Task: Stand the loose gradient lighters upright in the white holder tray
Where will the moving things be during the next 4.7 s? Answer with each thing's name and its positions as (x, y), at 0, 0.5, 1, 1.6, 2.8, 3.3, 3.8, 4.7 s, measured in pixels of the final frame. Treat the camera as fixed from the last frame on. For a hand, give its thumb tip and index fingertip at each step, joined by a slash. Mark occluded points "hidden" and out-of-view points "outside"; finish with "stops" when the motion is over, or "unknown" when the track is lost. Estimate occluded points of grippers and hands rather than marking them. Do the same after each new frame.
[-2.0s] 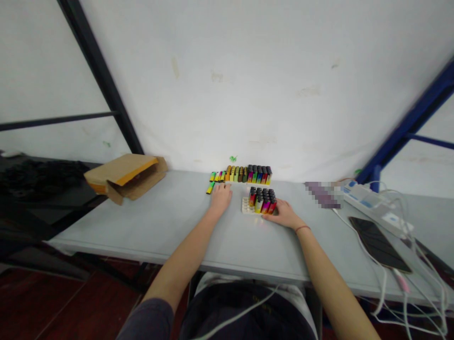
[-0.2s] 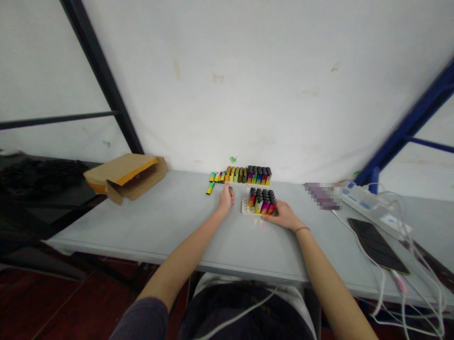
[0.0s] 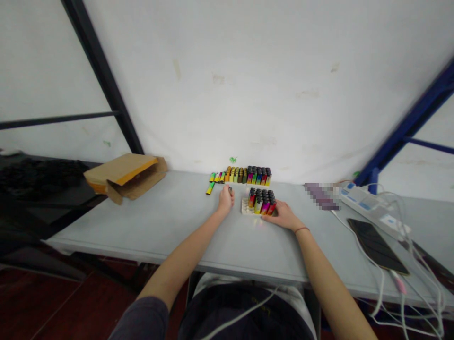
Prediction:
white-yellow gradient lighter: (231, 192) (229, 191) (229, 192) (248, 201) stops
green-yellow gradient lighter: (210, 189) (210, 189) (210, 189) (210, 189) (212, 187) (220, 186) (227, 191) (227, 190)
left hand: (227, 185)/(230, 194) (226, 183)/(229, 193) (226, 183)/(230, 193) (252, 193)/(252, 193) (215, 188)/(211, 186) (221, 188)/(222, 184) (224, 179)/(229, 191) (224, 181)/(228, 192)

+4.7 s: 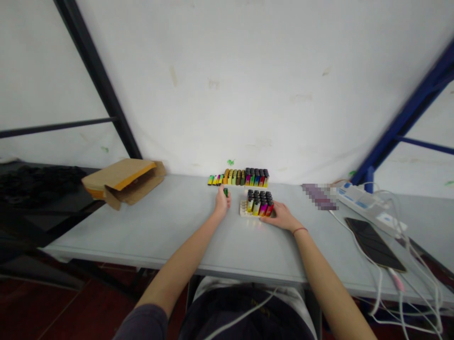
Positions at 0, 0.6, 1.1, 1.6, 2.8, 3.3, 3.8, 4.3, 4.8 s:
green-yellow gradient lighter: (226, 193) (222, 193) (246, 200) (250, 206) (250, 202) stops
blue-yellow gradient lighter: hidden hidden hidden hidden (221, 179) (221, 179) (220, 182) (224, 193) (227, 191)
purple-yellow gradient lighter: (219, 179) (219, 179) (219, 179) (219, 179) hidden (215, 178) (212, 180) (215, 190) hidden
white-yellow gradient lighter: (215, 179) (215, 179) (215, 179) (215, 179) hidden (211, 178) (209, 180) (210, 189) (212, 191)
green-yellow gradient lighter: (211, 179) (211, 179) (211, 179) (211, 179) hidden (207, 178) (205, 180) (206, 190) (208, 191)
left hand: (222, 183)/(227, 195) (218, 185)/(224, 194) (249, 198)/(247, 195) (252, 205)/(252, 200) (218, 183)/(219, 177) (222, 185)/(222, 179) (222, 189)/(222, 182) (224, 203)/(225, 194) (233, 194)/(227, 193)
right hand: (261, 218)/(265, 210) (261, 218)/(265, 211) (261, 218)/(264, 208) (261, 218)/(264, 209) (261, 218)/(263, 207) (261, 219)/(263, 205) (261, 218)/(264, 207) (261, 217)/(264, 206) (260, 211)/(265, 199)

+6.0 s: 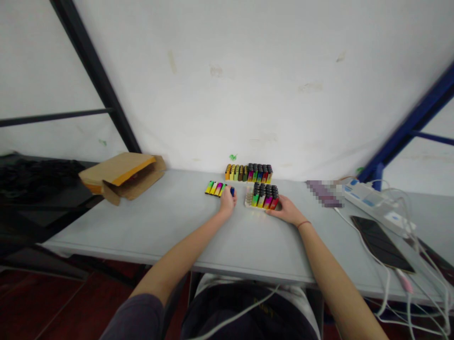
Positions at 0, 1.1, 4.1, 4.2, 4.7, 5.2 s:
blue-yellow gradient lighter: (232, 192) (236, 188) (248, 192) stops
green-yellow gradient lighter: (223, 189) (223, 189) hidden (225, 186) (228, 185) (241, 188)
left hand: (230, 184)/(233, 194) (240, 184)/(241, 187) unknown

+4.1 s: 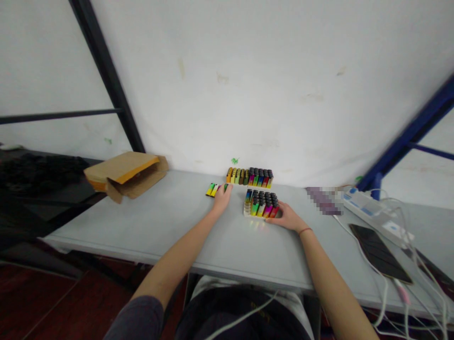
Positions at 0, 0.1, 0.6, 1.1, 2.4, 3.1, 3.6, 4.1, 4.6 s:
green-yellow gradient lighter: hidden (226, 188) (230, 187) (242, 192) (248, 199) stops
purple-yellow gradient lighter: (219, 189) (219, 189) (219, 189) (219, 189) (224, 188) (231, 183) (227, 188) stops

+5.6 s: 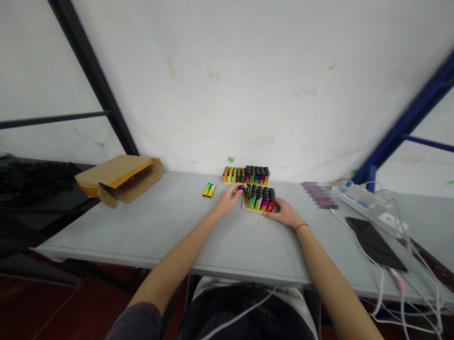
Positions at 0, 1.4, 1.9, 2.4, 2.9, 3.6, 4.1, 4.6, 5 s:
white-yellow gradient lighter: (211, 190) (227, 192) (228, 193) (227, 192) (226, 191) (230, 191) (246, 199) stops
left hand: (242, 190)/(245, 186) (229, 193)/(230, 194) (233, 183)/(232, 187) (225, 183)/(228, 193) (222, 184)/(227, 193) (229, 182)/(232, 188) (249, 196)/(249, 194) (245, 194)/(247, 190) (211, 188)/(207, 189)

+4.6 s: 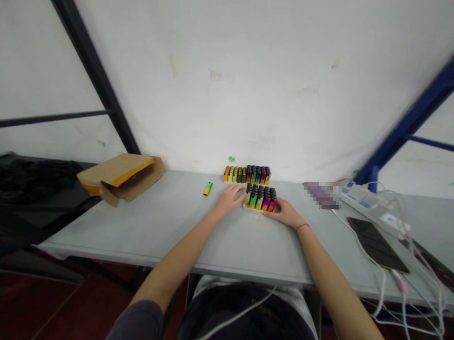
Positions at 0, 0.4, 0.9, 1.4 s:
green-yellow gradient lighter: (208, 189) (209, 186) (223, 182) (223, 189)
left hand: (245, 194)/(248, 189) (211, 187)/(208, 189) (228, 182)/(227, 185) (222, 182)/(224, 191)

